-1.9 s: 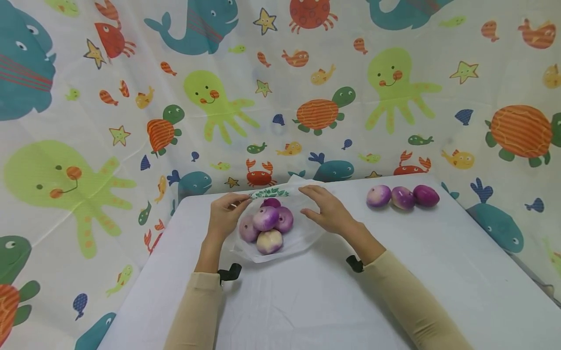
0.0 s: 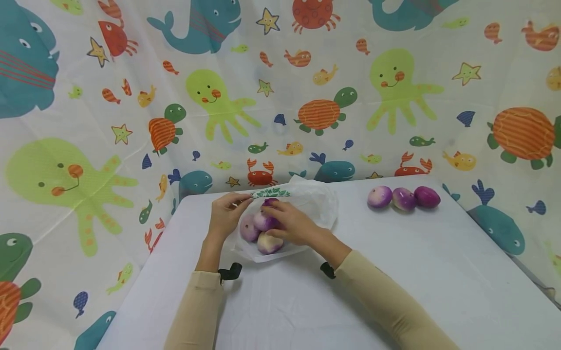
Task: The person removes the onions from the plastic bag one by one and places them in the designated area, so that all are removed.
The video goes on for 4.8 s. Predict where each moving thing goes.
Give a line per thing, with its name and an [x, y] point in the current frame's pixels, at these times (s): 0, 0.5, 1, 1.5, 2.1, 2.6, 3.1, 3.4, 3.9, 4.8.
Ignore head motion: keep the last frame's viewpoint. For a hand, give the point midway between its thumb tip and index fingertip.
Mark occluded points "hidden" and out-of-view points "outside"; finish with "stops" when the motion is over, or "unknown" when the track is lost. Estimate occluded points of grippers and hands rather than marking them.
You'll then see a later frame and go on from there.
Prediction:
purple and white onion: [266, 220] [265, 219] [265, 219] [269, 217] [280, 212] [291, 203] [303, 196] [310, 193] [324, 184] [344, 179]
right hand: [258, 223] [256, 223] [258, 221] [262, 221] [274, 216] [284, 207] [297, 200] [303, 195] [318, 187] [338, 182]

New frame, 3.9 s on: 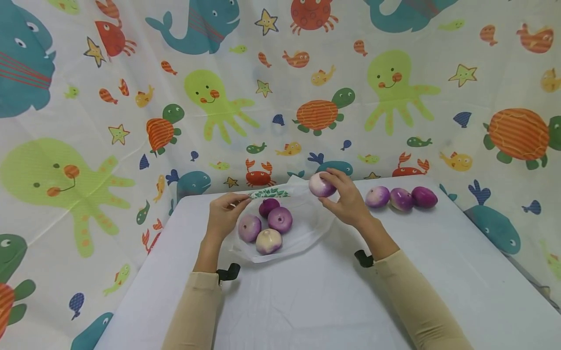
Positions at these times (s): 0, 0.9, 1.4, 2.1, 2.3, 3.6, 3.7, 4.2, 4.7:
purple and white onion: [323, 185] [342, 180] [350, 181] [354, 187] [355, 189] [354, 197] [354, 198] [351, 203] [351, 202]
right hand: [316, 188] [336, 182] [342, 182] [347, 188] [348, 190] [347, 197] stops

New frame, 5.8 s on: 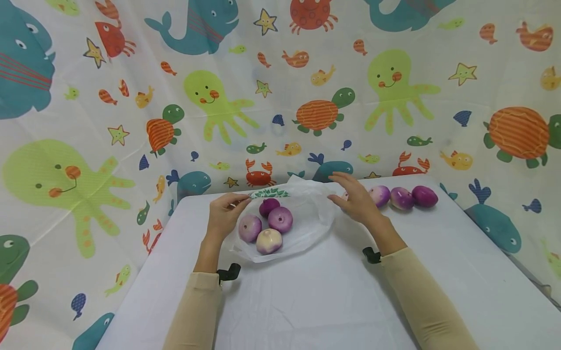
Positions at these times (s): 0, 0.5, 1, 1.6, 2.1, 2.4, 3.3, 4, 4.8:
pale cream onion: [269, 241] [269, 241] [269, 241] [269, 241] [268, 242] [268, 241] [269, 237] [283, 220] [302, 208]
right hand: [324, 188] [300, 205] [280, 221] [265, 235] [260, 241] [260, 244] [262, 238] [276, 223] [294, 210]

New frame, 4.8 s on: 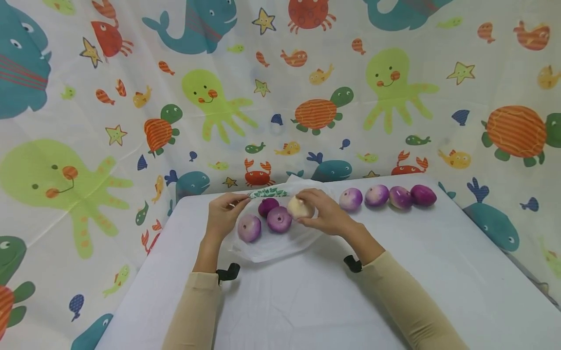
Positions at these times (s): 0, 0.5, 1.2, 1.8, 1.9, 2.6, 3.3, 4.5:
pale cream onion: [301, 207] [312, 199] [331, 191] [346, 188] [348, 188] [369, 189] [382, 188] [410, 195]
right hand: [293, 210] [303, 201] [322, 191] [337, 188] [339, 188] [359, 187] [374, 187] [402, 193]

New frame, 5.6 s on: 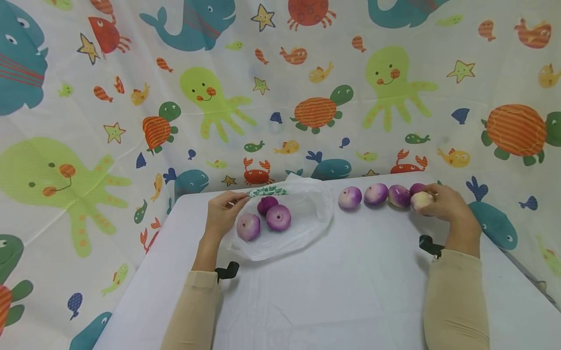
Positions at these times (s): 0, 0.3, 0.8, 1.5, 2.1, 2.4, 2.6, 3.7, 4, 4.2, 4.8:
pale cream onion: [422, 202] [425, 204] [429, 209] [431, 210] [430, 209] [435, 212] stops
right hand: [418, 200] [420, 202] [423, 207] [426, 209] [426, 206] [421, 196] [411, 180] [350, 171] [336, 176] [324, 182] [301, 198]

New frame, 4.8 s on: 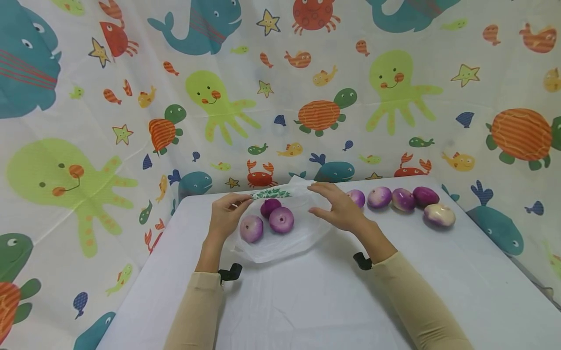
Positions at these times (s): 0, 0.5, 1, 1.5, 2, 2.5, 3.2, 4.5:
right hand: [304, 200] [298, 206] [295, 208] [286, 216] [281, 218] [274, 220] [273, 225] [277, 226]

